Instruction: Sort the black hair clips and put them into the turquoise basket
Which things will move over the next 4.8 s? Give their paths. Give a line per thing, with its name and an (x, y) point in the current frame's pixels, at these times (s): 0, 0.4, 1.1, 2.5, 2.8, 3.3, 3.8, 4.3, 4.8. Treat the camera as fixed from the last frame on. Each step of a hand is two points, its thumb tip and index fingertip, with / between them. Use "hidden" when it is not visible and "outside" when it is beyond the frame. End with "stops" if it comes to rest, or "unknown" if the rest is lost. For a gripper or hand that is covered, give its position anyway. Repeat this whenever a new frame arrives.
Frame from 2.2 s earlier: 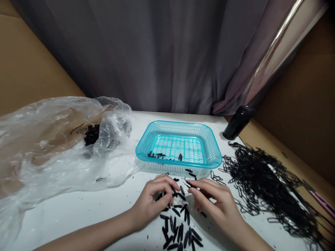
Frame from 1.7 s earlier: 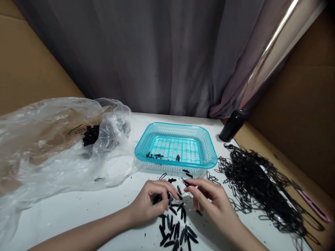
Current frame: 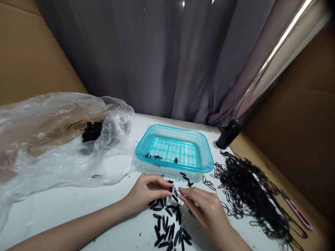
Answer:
black-handled craft knife: (186, 196) (187, 196) (187, 195) (191, 198) (191, 198) (188, 197) (186, 195) (186, 196) (193, 200)
right hand: (184, 199)/(177, 192) (185, 198)/(178, 192) (185, 198)/(178, 193) (185, 198)/(178, 194) (185, 198)/(178, 194) (185, 197)/(178, 194) (186, 194)/(178, 193) (185, 195)/(180, 199) (186, 198)/(178, 197)

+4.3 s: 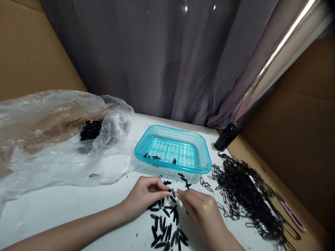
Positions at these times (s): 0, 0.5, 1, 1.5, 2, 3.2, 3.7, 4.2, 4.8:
black-handled craft knife: (184, 197) (190, 201) (193, 202) (190, 203) (190, 203) (194, 198) (191, 201) (191, 202) (191, 204)
left hand: (171, 194)/(165, 194) (171, 195)/(167, 191) (171, 193)/(164, 192) (171, 196)/(163, 194) (170, 196)/(164, 195) (170, 196)/(168, 188) (170, 194)/(168, 191) (170, 192)/(166, 192) (171, 195)/(164, 196)
right hand: (184, 196)/(178, 200) (184, 199)/(176, 198) (184, 198)/(178, 201) (185, 201)/(175, 196) (184, 201)/(176, 198) (188, 196)/(180, 193) (185, 200)/(176, 196) (184, 199)/(177, 197) (183, 201)/(174, 202)

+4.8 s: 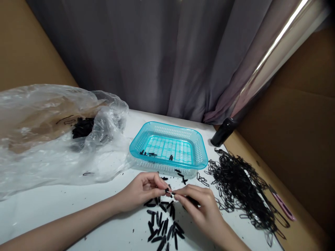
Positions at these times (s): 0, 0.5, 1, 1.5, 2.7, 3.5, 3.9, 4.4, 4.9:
black-handled craft knife: (187, 199) (189, 189) (190, 193) (190, 198) (188, 198) (188, 199) (188, 200) (188, 200) (182, 197)
right hand: (178, 196)/(170, 197) (181, 188)/(177, 194) (180, 192)/(177, 197) (179, 197)/(173, 197) (177, 199)/(171, 200) (181, 199)/(173, 198) (180, 199)/(173, 197) (180, 198)/(171, 196) (181, 196)/(173, 190)

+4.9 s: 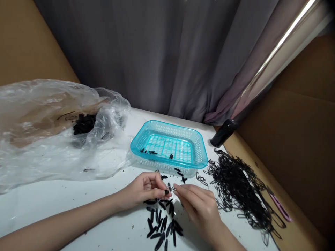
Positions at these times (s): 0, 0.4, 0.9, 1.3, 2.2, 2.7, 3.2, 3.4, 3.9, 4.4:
black-handled craft knife: (182, 195) (187, 199) (185, 198) (182, 197) (183, 200) (189, 195) (189, 188) (187, 187) (201, 184) (195, 238)
black hair clip: (166, 192) (166, 190) (166, 191) (166, 191) (165, 189) (146, 145) hidden hidden hidden hidden
left hand: (166, 194)/(160, 191) (165, 192)/(159, 189) (165, 192)/(160, 190) (165, 193)/(160, 190) (164, 190)/(158, 189) (148, 148)/(147, 144) (155, 179)/(164, 178) (163, 179)/(165, 177) (161, 176)/(164, 177) (162, 203)/(161, 201)
right hand: (180, 194)/(173, 188) (180, 197)/(173, 190) (180, 198)/(173, 191) (179, 198)/(172, 192) (178, 201)/(169, 198) (180, 192)/(174, 190) (181, 186)/(176, 185) (180, 185)/(175, 185) (192, 180)/(186, 179) (183, 231)/(178, 223)

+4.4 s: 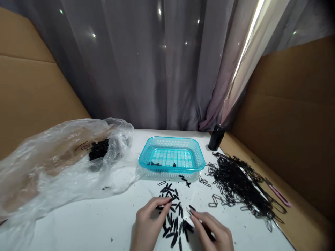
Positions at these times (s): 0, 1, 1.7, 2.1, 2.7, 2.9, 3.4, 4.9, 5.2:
black-handled craft knife: (203, 226) (191, 219) (191, 219) (191, 218) (192, 218) (191, 218) (189, 219) (184, 223) (185, 222)
black hair clip: (172, 199) (155, 156) hidden hidden hidden hidden hidden hidden hidden
black hair clip: hidden hidden hidden hidden (172, 204) (173, 209) (167, 210) (168, 216) (167, 216)
left hand: (172, 203)/(172, 203) (154, 161)/(154, 159) (164, 191)/(166, 192) (164, 187)/(165, 189) (171, 206)/(169, 207) (170, 211)/(166, 215) (167, 212)/(159, 220) (169, 219)/(165, 221) (167, 219)/(165, 220)
right hand: (192, 221)/(187, 217) (184, 216)/(178, 212) (183, 217)/(178, 211) (183, 215)/(178, 211) (184, 214)/(179, 208) (184, 214)/(178, 209) (182, 217)/(178, 209) (179, 224)/(174, 217) (179, 224)/(173, 217)

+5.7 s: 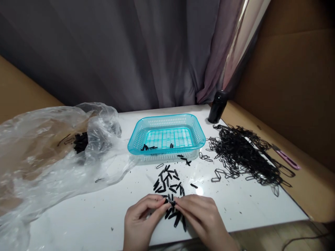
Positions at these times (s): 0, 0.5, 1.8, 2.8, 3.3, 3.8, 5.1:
turquoise plastic basket: (167, 137) (167, 137) (167, 137) (167, 137) (167, 137) (167, 137) (142, 155)
black-handled craft knife: (184, 208) (182, 206) (183, 209) (187, 212) (191, 211) (191, 208) (190, 210)
black hair clip: (166, 202) (168, 199) (168, 200) (168, 203) (167, 198) (150, 176) hidden
left hand: (167, 203)/(164, 210) (167, 201)/(164, 209) (167, 202)/(167, 198) (170, 206)/(167, 202) (168, 202)/(165, 197) (147, 180)/(145, 181) (136, 182)/(138, 173)

